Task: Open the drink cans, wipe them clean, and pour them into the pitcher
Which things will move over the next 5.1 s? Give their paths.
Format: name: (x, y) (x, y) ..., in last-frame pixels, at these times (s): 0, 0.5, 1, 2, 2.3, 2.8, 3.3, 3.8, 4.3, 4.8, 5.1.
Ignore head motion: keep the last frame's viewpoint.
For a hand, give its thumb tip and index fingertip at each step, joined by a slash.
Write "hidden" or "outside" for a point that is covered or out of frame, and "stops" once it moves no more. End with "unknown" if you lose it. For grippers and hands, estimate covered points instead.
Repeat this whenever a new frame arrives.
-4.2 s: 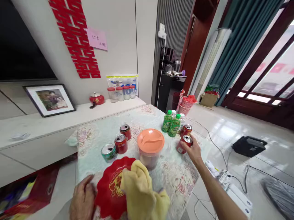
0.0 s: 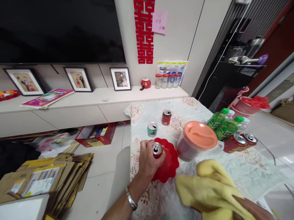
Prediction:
clear pitcher with orange lid: (196, 142) (196, 142) (199, 145) (207, 151) (212, 144) (202, 153) (192, 152) (188, 153) (186, 153) stops
left hand: (161, 153)/(155, 142) (160, 160)/(158, 142) (162, 160)/(157, 145) (162, 160)/(156, 145) (162, 160)/(156, 145) (163, 162)/(157, 145) stops

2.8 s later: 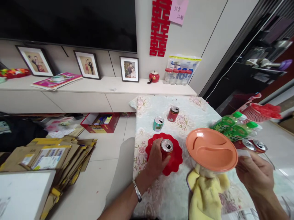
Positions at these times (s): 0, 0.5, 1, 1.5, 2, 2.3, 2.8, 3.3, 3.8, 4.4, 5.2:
clear pitcher with orange lid: (210, 153) (200, 151) (196, 151) stops
right hand: (239, 157)/(234, 153) (222, 148)/(228, 152) (215, 147)/(222, 154) (209, 146)/(220, 155) (209, 146)/(220, 154) (208, 146)/(220, 154) (207, 146)/(218, 153) (206, 146)/(217, 152) (205, 145)/(216, 152) (204, 145)/(216, 152) (202, 145)/(215, 151)

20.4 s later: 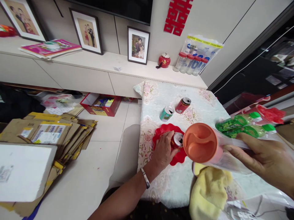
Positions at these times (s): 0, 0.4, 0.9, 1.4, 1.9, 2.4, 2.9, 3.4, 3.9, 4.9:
clear pitcher with orange lid: (215, 149) (215, 149) (216, 149) (216, 149) (216, 149) (216, 149) (216, 149) (213, 147) (213, 140) (213, 129)
right hand: (228, 149)/(244, 155) (227, 149)/(241, 154) (227, 149)/(241, 155) (227, 149)/(242, 155) (228, 149)/(243, 155) (228, 149)/(241, 154) (227, 149)/(239, 153) (226, 145)/(241, 154) unknown

